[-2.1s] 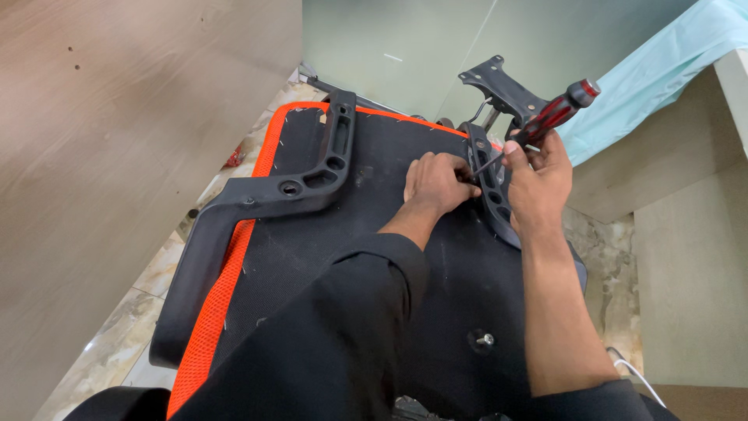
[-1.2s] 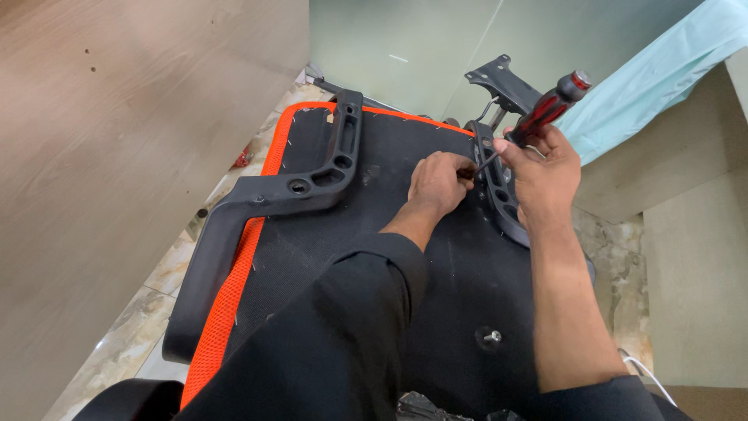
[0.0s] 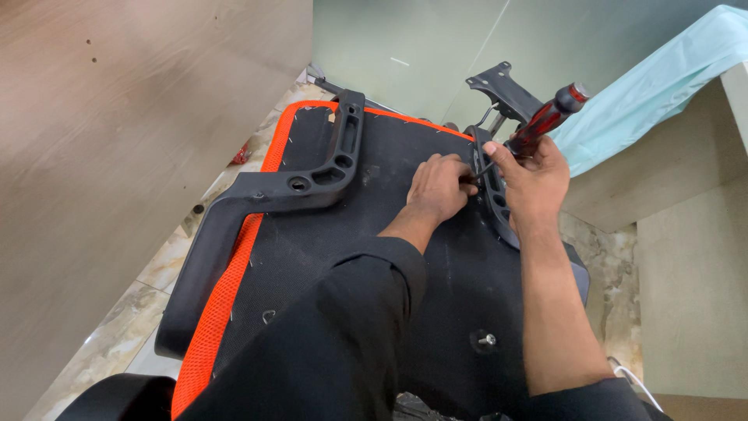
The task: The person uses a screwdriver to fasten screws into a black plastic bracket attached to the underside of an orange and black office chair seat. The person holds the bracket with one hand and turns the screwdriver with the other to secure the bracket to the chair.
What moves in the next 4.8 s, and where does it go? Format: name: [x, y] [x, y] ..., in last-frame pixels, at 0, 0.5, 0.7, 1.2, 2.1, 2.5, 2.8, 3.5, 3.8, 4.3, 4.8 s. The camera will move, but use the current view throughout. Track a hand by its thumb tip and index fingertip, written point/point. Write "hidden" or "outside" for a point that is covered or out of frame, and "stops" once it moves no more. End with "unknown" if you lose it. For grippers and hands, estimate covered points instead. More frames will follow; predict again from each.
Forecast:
red and black screwdriver: [533, 130] [536, 130] [537, 131] [534, 126] [530, 125] [538, 134] [526, 124] [535, 132] [537, 136] [536, 133] [519, 117]
right hand: [493, 147]/[512, 135] [495, 144]/[520, 130] [505, 144]/[526, 122] [507, 139]/[522, 116] [495, 141]/[514, 116] [498, 140]/[519, 126] [491, 141]/[515, 119] [501, 143]/[520, 125] [499, 138]/[520, 126] [498, 143]/[516, 121] [494, 145]/[514, 116]

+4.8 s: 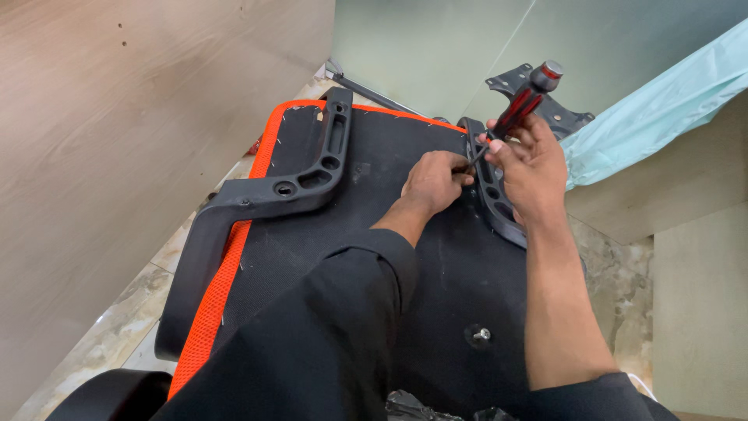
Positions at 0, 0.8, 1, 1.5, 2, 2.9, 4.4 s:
red and black screwdriver: [514, 116] [530, 125] [528, 124] [529, 128] [531, 131] [536, 142] [532, 131]
right hand: [490, 144]/[510, 115] [497, 141]/[512, 120] [492, 139]/[513, 120] [483, 139]/[504, 126] [492, 141]/[508, 125] [500, 141]/[519, 133] [496, 133]/[512, 126]

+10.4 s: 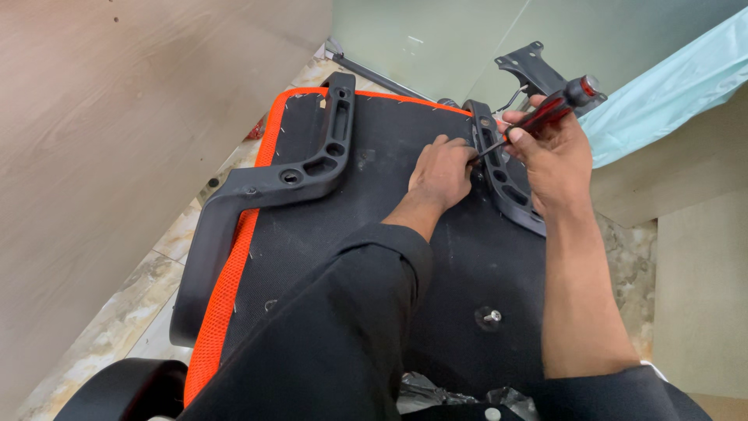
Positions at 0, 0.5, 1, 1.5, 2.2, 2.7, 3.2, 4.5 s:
red and black screwdriver: [539, 118] [543, 121] [537, 123] [501, 114] [489, 113] [485, 113] [490, 107] [507, 114]
left hand: [467, 169]/[475, 161] [468, 173]/[473, 164] [477, 167]/[473, 163] [472, 155]/[467, 154] [473, 154]/[463, 155] [471, 153]/[463, 155] [474, 154]/[465, 155] [470, 167]/[476, 151]
right hand: [512, 129]/[530, 106] [505, 124]/[525, 121] [499, 127]/[520, 119] [665, 268]/[701, 250] [639, 371]/[660, 375] [644, 373]/[660, 377] [642, 367]/[653, 369] [489, 146]/[493, 114]

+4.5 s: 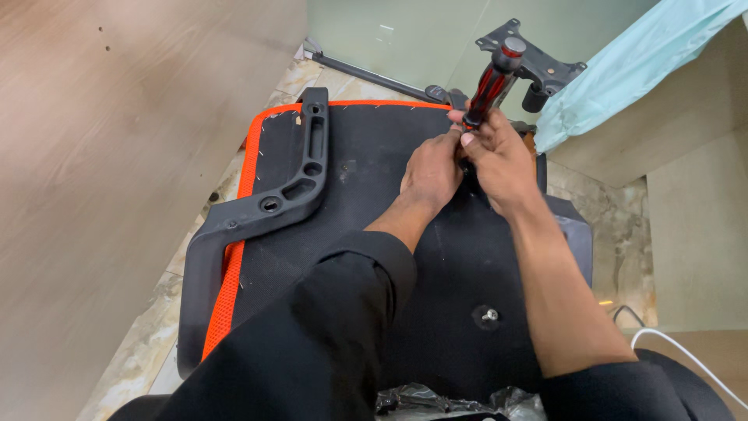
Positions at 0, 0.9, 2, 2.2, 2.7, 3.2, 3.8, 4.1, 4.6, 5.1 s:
red and black screwdriver: [483, 103] [498, 105] [505, 103] [500, 100] [504, 97] [505, 90] [495, 90] [496, 92] [500, 94] [511, 103]
right hand: [468, 138]/[467, 105] [477, 121]/[486, 101] [470, 120]/[485, 105] [466, 119]/[481, 105] [478, 116]/[498, 79] [480, 108]/[491, 86] [476, 112]/[486, 82] [477, 117]/[483, 91] [479, 116]/[488, 94] [490, 99]/[498, 87]

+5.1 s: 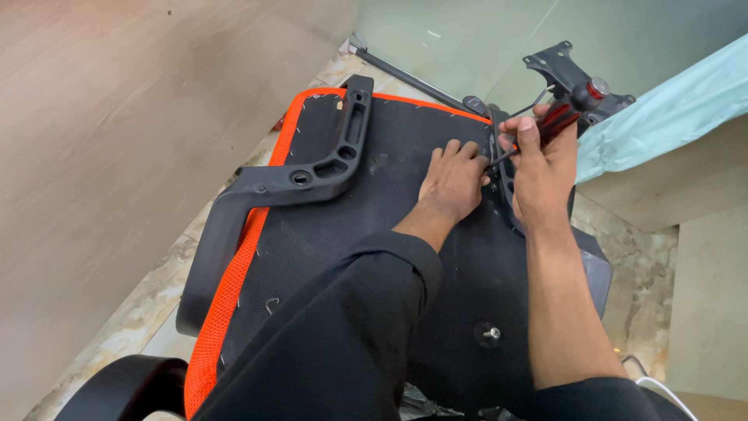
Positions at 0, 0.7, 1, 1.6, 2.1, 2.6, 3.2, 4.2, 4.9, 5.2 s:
red and black screwdriver: [546, 126] [544, 125] [550, 124] [535, 117] [546, 122] [522, 110] [536, 119] [536, 112] [550, 126] [553, 129]
right hand: [525, 119]/[536, 109] [521, 105]/[522, 115] [512, 129]/[536, 115] [509, 132]/[519, 119] [509, 133]/[535, 116] [503, 137]/[521, 104] [497, 131]/[520, 117] [511, 129]/[531, 108] [510, 125]/[526, 119] [509, 130]/[531, 117]

